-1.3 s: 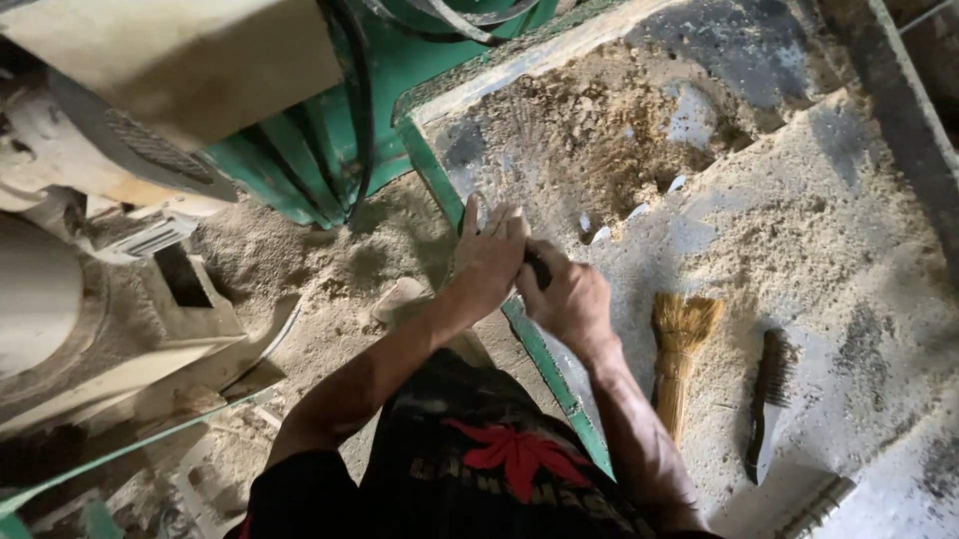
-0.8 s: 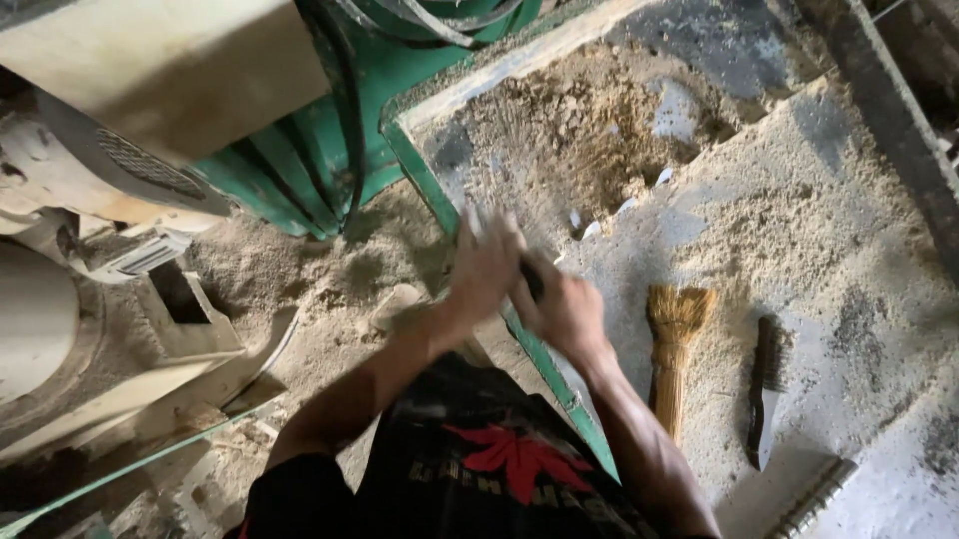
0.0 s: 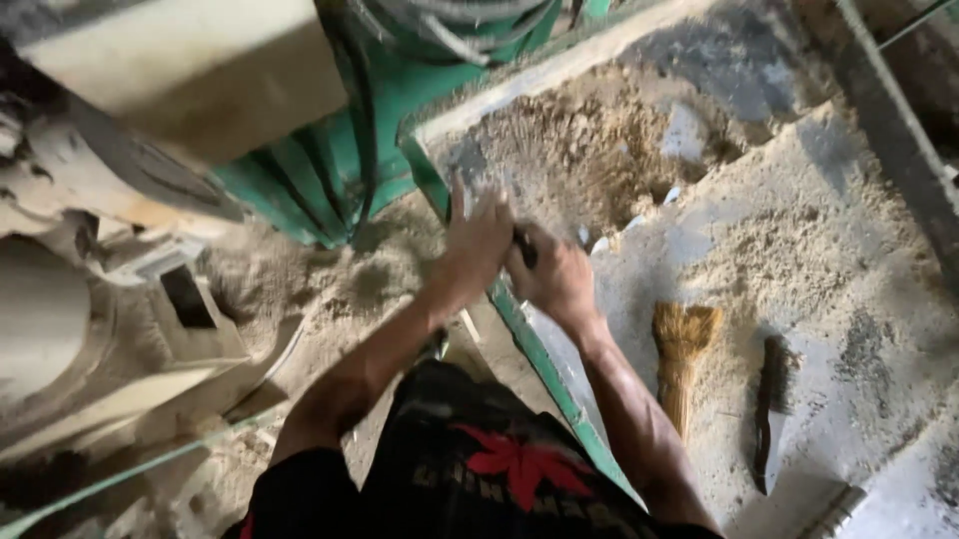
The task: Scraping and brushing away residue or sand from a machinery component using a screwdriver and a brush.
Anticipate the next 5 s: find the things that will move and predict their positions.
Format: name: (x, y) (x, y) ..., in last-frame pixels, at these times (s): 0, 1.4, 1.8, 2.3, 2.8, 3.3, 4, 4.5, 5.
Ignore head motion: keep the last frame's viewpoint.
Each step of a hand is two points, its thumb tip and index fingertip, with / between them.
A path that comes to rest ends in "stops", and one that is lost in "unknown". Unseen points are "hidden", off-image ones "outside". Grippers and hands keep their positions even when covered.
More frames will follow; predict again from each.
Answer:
scraper with black and yellow handle: (520, 240) (540, 304) (508, 255) (530, 257) (542, 288) (550, 303) (543, 299) (514, 246) (492, 220)
left hand: (495, 235)/(497, 214) (529, 309)/(519, 264) (489, 260)/(487, 212) (523, 255)/(513, 227) (536, 292)/(533, 247) (544, 306)/(538, 263) (541, 291)/(532, 255) (501, 248)/(504, 198) (472, 217)/(475, 188)
right hand: (516, 242)/(517, 223) (539, 307)/(535, 290) (501, 254)/(502, 231) (521, 258)/(524, 239) (539, 290)/(538, 270) (547, 304)/(548, 285) (542, 297)/(538, 280) (508, 243)/(510, 226) (486, 220)/(490, 203)

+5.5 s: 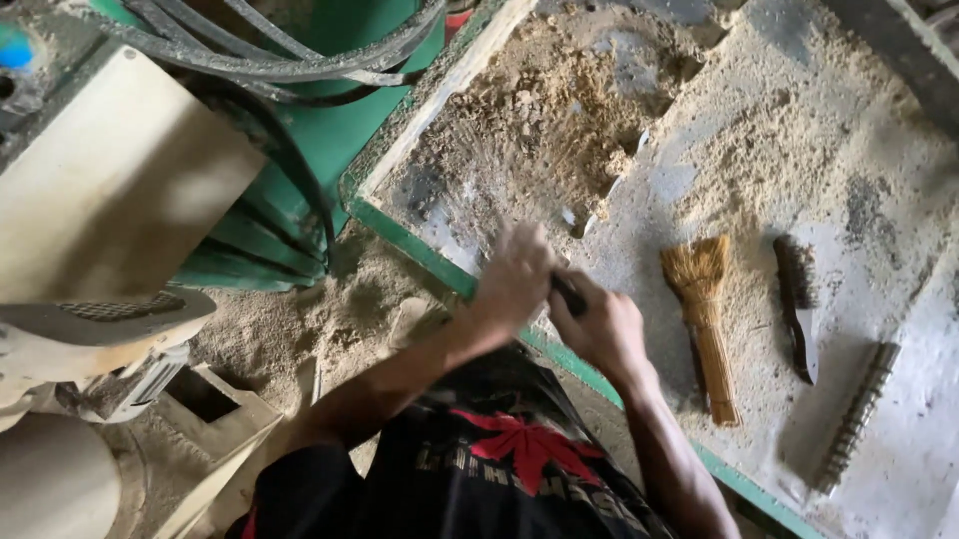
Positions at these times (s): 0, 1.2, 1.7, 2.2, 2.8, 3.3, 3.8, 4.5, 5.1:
scraper with black and yellow handle: (559, 286) (550, 290) (529, 270) (514, 277) (515, 276) (517, 274) (519, 273) (516, 266) (512, 264)
straw hand brush: (706, 322) (706, 322) (712, 317) (704, 264) (696, 199) (638, 196) (627, 223) (558, 203) (547, 196)
left hand: (552, 263)/(551, 249) (579, 285)/(572, 257) (566, 266)/(550, 229) (546, 273)/(516, 223) (546, 276)/(514, 225) (540, 271)/(508, 228) (542, 272)/(508, 225) (537, 268)/(505, 225) (535, 264)/(502, 223)
right hand: (556, 293)/(554, 276) (655, 316)/(682, 277) (714, 325)/(731, 318) (710, 281)/(712, 255) (699, 199)/(677, 193) (647, 185)/(630, 174) (631, 226)/(610, 225) (538, 201)/(501, 192) (543, 191)/(509, 184)

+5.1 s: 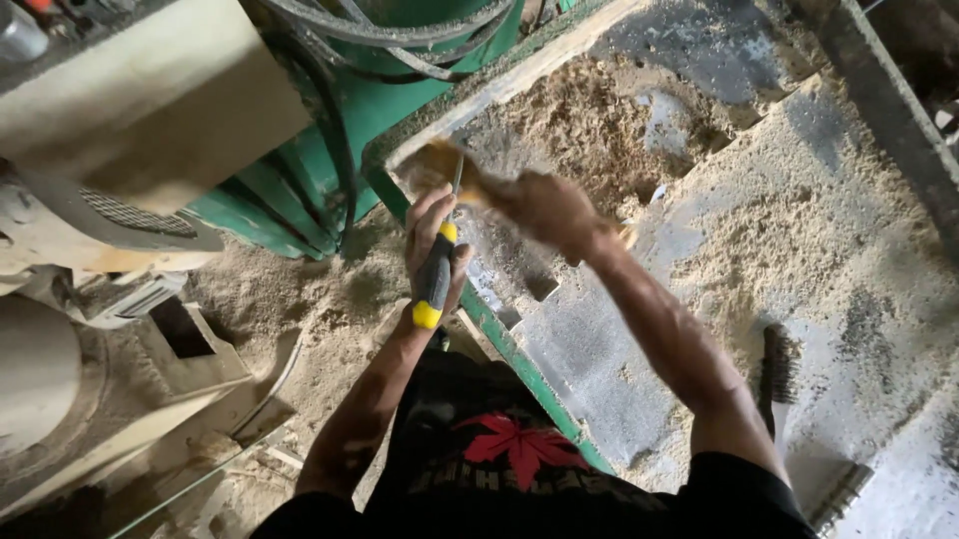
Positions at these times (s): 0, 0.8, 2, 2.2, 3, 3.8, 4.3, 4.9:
scraper with black and yellow handle: (447, 240) (447, 243) (459, 232) (456, 233) (458, 236) (460, 239) (469, 237) (487, 239)
straw hand brush: (509, 196) (666, 141) (700, 176) (661, 202) (710, 225) (717, 290) (691, 339) (686, 340)
left hand: (467, 245)/(448, 199) (468, 244)/(456, 199) (482, 240)/(472, 196) (479, 240)/(468, 197) (484, 245)/(477, 201) (486, 243)/(479, 204) (494, 238)/(486, 207) (513, 242)/(504, 210)
right hand: (511, 195)/(484, 181) (648, 149)/(651, 149) (703, 165)/(657, 142) (654, 203)/(616, 184) (711, 244)/(684, 206) (705, 295)/(678, 261) (690, 337)/(687, 338) (659, 340)/(662, 311)

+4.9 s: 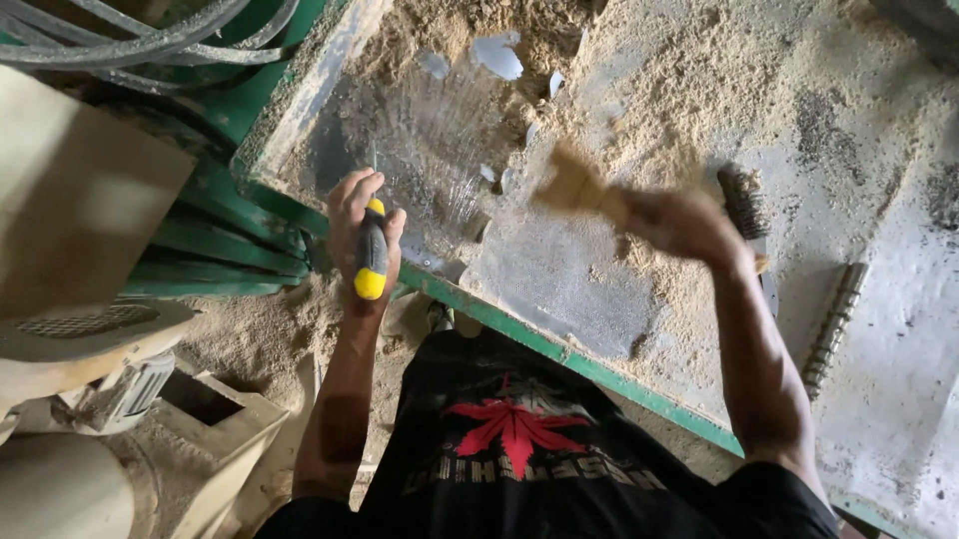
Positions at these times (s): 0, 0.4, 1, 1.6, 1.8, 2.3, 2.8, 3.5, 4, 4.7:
scraper with black and yellow handle: (375, 217) (376, 220) (383, 223) (375, 237) (378, 240) (443, 276) (421, 211) (433, 203) (456, 209) (561, 175)
straw hand brush: (637, 211) (643, 227) (569, 270) (625, 215) (616, 213) (627, 226) stops
left hand: (403, 207)/(376, 179) (404, 205)/(378, 177) (417, 212)/(389, 184) (401, 234)/(386, 200) (417, 232)/(392, 207) (459, 261)/(465, 236) (422, 197)/(433, 184) (424, 200)/(446, 185) (446, 208)/(460, 196) (450, 227)/(440, 213)
right hand: (613, 222)/(608, 189) (625, 228)/(622, 202) (568, 273)/(557, 243) (626, 223)/(636, 212) (611, 238)/(630, 233) (438, 337)/(474, 261) (516, 194)/(537, 193) (608, 225)/(603, 200) (589, 235)/(574, 212) (555, 204)/(533, 188)

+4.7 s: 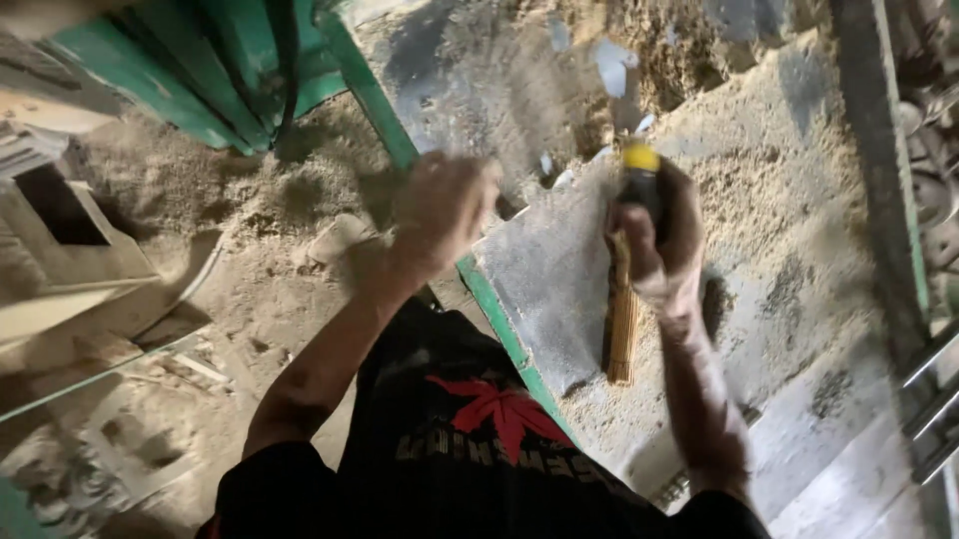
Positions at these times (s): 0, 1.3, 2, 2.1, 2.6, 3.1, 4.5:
scraper with black and yellow handle: (640, 187) (590, 79) (591, 118) (628, 94) (616, 51) (573, 74) (586, 36)
left hand: (498, 178)/(495, 163) (480, 177)/(496, 149) (487, 173)/(503, 140) (490, 173)/(505, 139) (522, 211)/(529, 185) (521, 210)/(524, 183) (513, 194)/(514, 179)
right hand: (619, 206)/(611, 183) (546, 83)/(548, 102) (578, 92)/(559, 126) (591, 78)/(600, 117) outside/(598, 44) (568, 56)/(547, 59) (564, 9)/(550, 37)

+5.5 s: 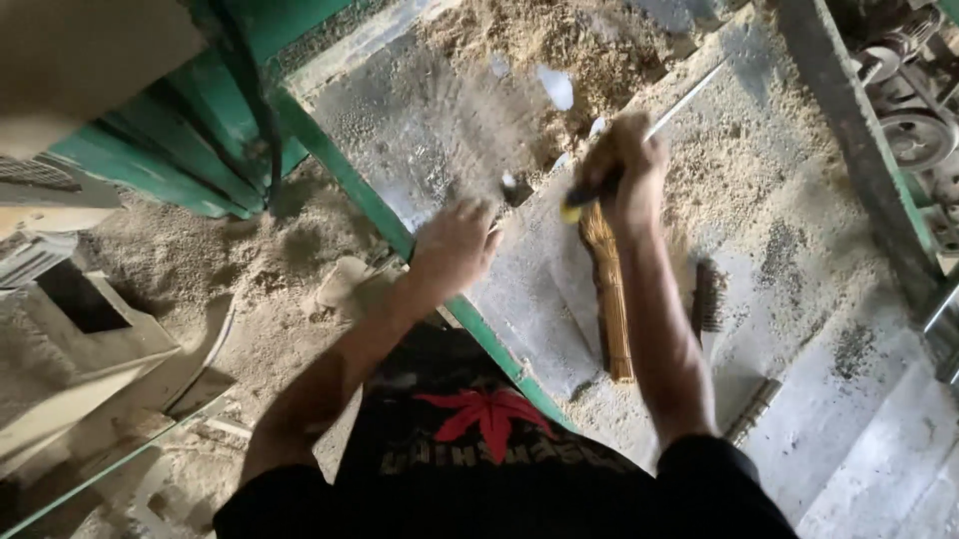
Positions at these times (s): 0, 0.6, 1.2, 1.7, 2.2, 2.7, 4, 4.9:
scraper with black and yellow handle: (622, 157) (670, 196) (548, 81) (579, 57) (577, 63) (544, 79) (580, 267) (552, 289)
left hand: (501, 233)/(485, 211) (531, 179)/(526, 167) (508, 116)/(512, 70) (510, 109)/(511, 63) (504, 106)/(509, 61) (515, 118)/(512, 74) (498, 214)/(515, 194) (507, 209)/(505, 208)
right hand: (627, 119)/(615, 148) (698, 158)/(681, 183) (524, 45)/(524, 89) (548, 25)/(546, 50) (529, 66)/(529, 85) (539, 58)/(532, 88) (571, 274)/(593, 247) (535, 303)/(528, 277)

